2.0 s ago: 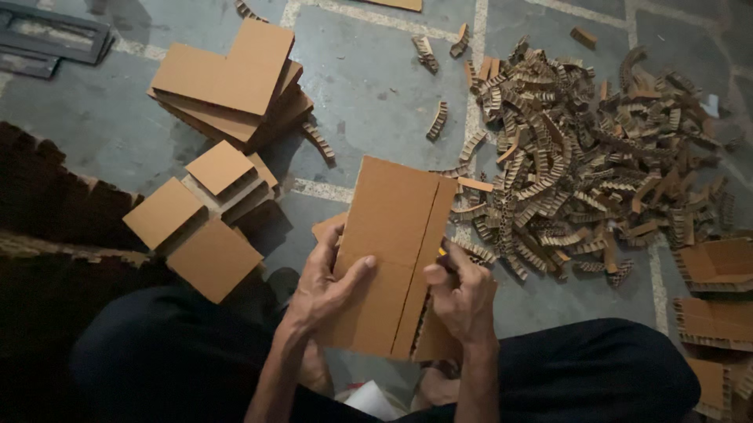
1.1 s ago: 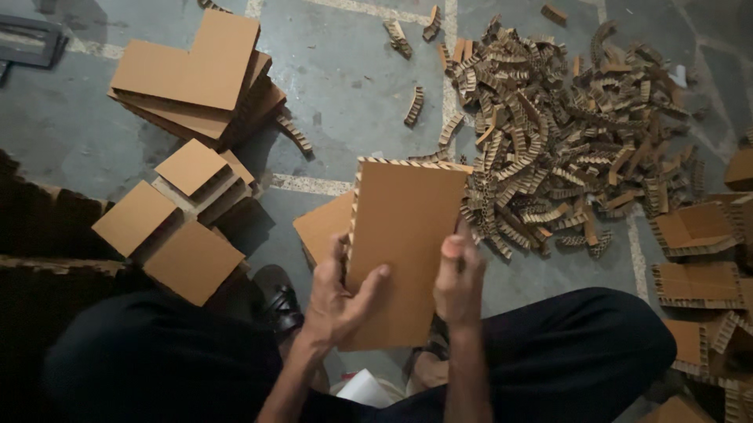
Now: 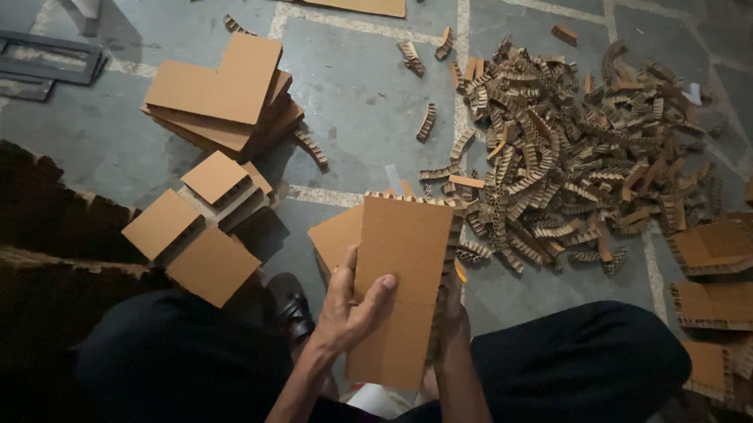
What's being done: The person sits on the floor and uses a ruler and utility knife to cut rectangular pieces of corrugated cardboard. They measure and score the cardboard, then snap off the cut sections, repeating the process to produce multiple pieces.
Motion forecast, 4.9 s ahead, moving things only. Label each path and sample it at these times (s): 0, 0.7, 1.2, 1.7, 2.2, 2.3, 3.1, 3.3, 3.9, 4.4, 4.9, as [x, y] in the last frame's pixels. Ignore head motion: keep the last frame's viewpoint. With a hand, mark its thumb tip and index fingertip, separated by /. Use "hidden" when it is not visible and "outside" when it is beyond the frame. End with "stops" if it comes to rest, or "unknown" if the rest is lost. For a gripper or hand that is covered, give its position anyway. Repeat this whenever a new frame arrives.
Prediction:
folded honeycomb cardboard piece: [402, 291] [392, 273] [385, 273] [380, 273] [378, 281] [378, 284] [373, 279] [371, 277] [372, 280] [379, 284] [367, 282]
short cardboard strip: hidden hidden hidden hidden hidden hidden hidden hidden hidden [402, 231] [383, 232]
left hand: [389, 277]/[376, 246] [389, 316]/[384, 267] [391, 306]/[386, 278] [392, 303]/[385, 275] [394, 309]/[385, 285] [392, 309]/[383, 285] [377, 288]/[374, 263] [374, 291]/[366, 261] [381, 292]/[368, 276] [387, 300]/[392, 268] [371, 293]/[365, 266]
right hand: [431, 272]/[418, 263] [420, 278]/[424, 248] [389, 262]/[391, 238] [387, 258]/[383, 245] [383, 243]/[386, 243] [385, 246]/[382, 242] [407, 258]/[401, 248] [408, 260]/[400, 254] [381, 270]/[391, 230] [395, 253]/[393, 227] [402, 280]/[418, 249]

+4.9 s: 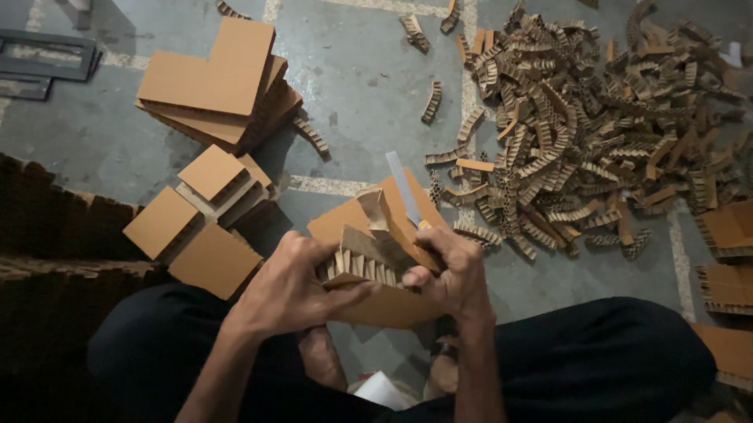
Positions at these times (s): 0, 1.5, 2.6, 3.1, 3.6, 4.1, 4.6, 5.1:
folded honeycomb cardboard piece: [367, 275] [372, 275] [401, 228] [381, 225] [373, 246] [386, 246] [325, 203] outside
short cardboard strip: [382, 223] [547, 169] [463, 155] [463, 155] [463, 155] [463, 155] hidden hidden
long cardboard strip: hidden hidden hidden hidden [409, 246] [563, 209] [485, 160] [485, 160]
left hand: [370, 288]/[364, 259] [337, 287]/[340, 254] [380, 270]/[377, 243] [387, 240]/[354, 246] [410, 312]/[387, 274] [389, 275]/[380, 236] [284, 242]/[290, 152] [172, 191]/[58, 85]
right hand: [403, 273]/[422, 238] [531, 180]/[575, 175] [441, 214]/[433, 217] [420, 240]/[428, 219] [387, 261]/[409, 233] [604, 214]/[607, 201] [394, 241]/[395, 208] [245, 250]/[257, 235]

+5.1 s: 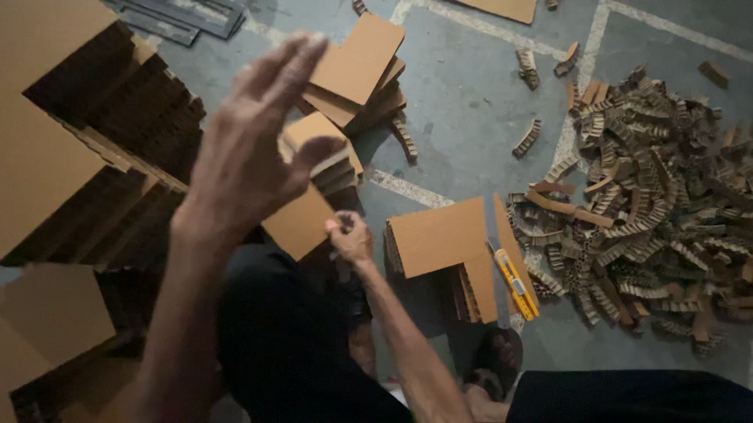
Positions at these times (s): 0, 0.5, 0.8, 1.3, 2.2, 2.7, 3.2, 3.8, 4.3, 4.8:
L-shaped cardboard stack: [449, 239] [449, 239] [449, 239] [453, 236] [467, 224] [463, 222] [455, 222] [451, 221] [456, 219] [461, 224]
yellow utility knife: [513, 281] [513, 281] [513, 281] [514, 264] [515, 258] [493, 215] [475, 203] [470, 197] [469, 224] [548, 258]
left hand: [342, 148]/[320, 36] [389, 191]/[399, 108] [395, 221]/[397, 182] [411, 230]/[382, 226] [450, 225]/[406, 174] [448, 252]/[440, 183] [447, 253]/[440, 187] [444, 251]/[438, 189] [445, 249]/[439, 186] [416, 194]/[382, 181]
right hand: [325, 220]/[337, 211] [325, 243]/[345, 226] [469, 253]/[474, 241] [506, 266]/[515, 265] [497, 271]/[512, 264] [479, 225]/[488, 209] [466, 212]/[470, 198] [463, 211]/[466, 197] [467, 235]/[466, 232] [532, 242]/[533, 241]

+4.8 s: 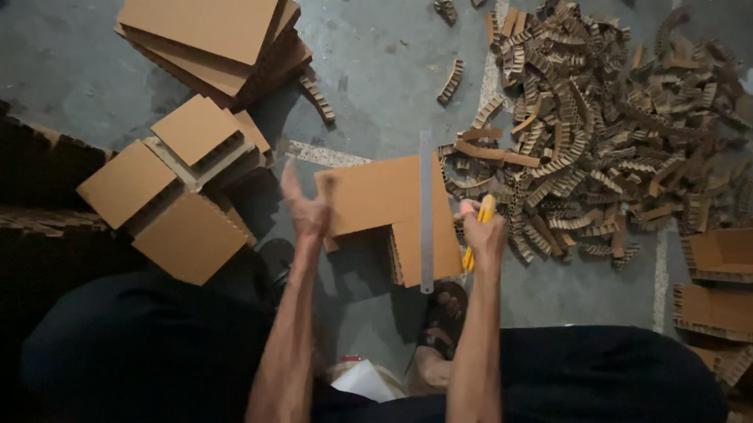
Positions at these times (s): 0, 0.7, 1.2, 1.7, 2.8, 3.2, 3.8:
L-shaped cardboard stack: [388, 200] [389, 197] [391, 200] [392, 202] [404, 205] stops
yellow utility knife: [480, 229] hidden hidden hidden [471, 227] [435, 271] [428, 288]
steel ruler: [426, 213] [426, 213] [426, 213] [426, 213] [426, 213] [429, 214] [398, 232]
left hand: [330, 176]/[291, 160] [306, 186]/[336, 187] [312, 195]/[333, 198] [320, 208]/[319, 224] [386, 205]/[362, 146] [390, 231]/[380, 164] [396, 238]/[388, 169]
right hand: [464, 205]/[465, 203] [433, 216]/[426, 219] [435, 213]/[426, 213] [438, 208]/[428, 211] [451, 217]/[461, 218] [421, 277]/[439, 268] [413, 286]/[420, 263]

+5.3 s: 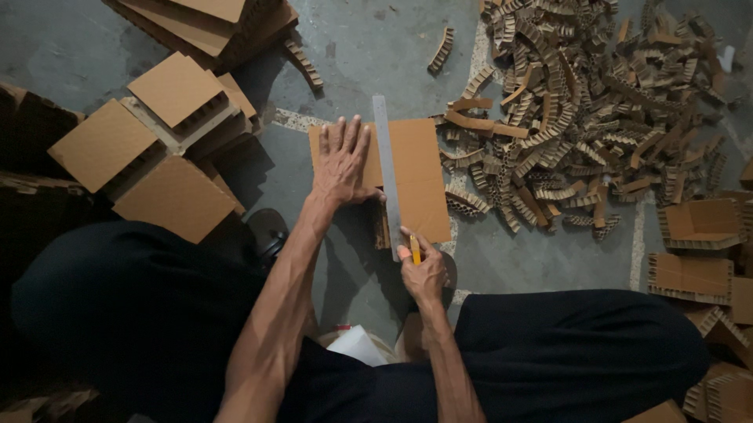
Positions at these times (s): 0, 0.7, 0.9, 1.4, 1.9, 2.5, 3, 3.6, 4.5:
yellow utility knife: [415, 249] [415, 248] [415, 248] [416, 250] [416, 249] [406, 251] [400, 254] [399, 254] [436, 226]
left hand: [380, 203]/[363, 125] [379, 204]/[363, 126] [380, 204]/[371, 128] [380, 201]/[377, 133] [380, 203]/[377, 131] [379, 201]/[376, 131] [381, 202]/[376, 131] [380, 202]/[377, 131] [380, 208]/[369, 130]
right hand: [400, 247]/[407, 226] [400, 247]/[405, 227] [399, 248]/[403, 227] [401, 248]/[406, 226] [400, 248]/[404, 226] [388, 246]/[403, 224] [385, 249]/[400, 225] [383, 249]/[400, 225] [427, 232]/[434, 214]

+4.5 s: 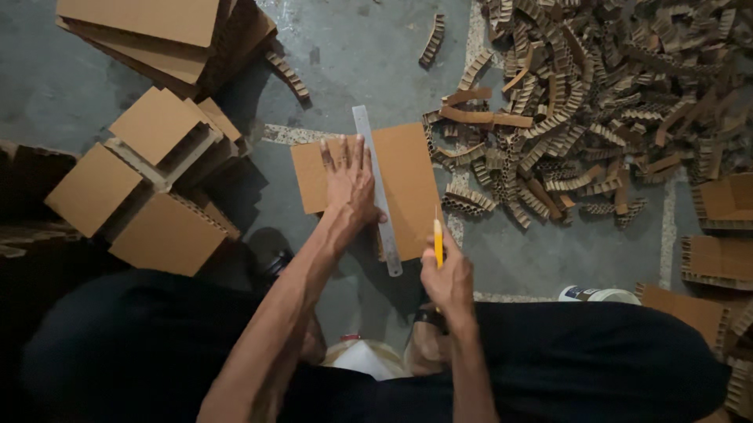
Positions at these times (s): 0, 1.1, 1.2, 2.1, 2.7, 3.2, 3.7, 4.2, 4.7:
yellow utility knife: [439, 242] [381, 160] [379, 157] [409, 257] [422, 318] [421, 294] [449, 292] [443, 292] [405, 195]
steel ruler: [376, 192] [373, 194] [374, 195] [379, 194] [378, 195] [382, 195] [413, 189] [414, 184] [397, 154]
left hand: [380, 225]/[363, 146] [369, 206]/[364, 150] [370, 208]/[367, 153] [381, 227]/[365, 150] [383, 225]/[366, 148] [379, 235]/[363, 148] [371, 219]/[358, 149] [371, 219]/[357, 148] [364, 216]/[358, 149]
right hand: [429, 249]/[437, 228] [376, 158]/[379, 140] [374, 158]/[377, 155] [402, 255]/[402, 234] [416, 314]/[417, 294] [407, 273]/[415, 275] [438, 269]/[446, 274] [435, 269]/[437, 270] [404, 199]/[404, 183]

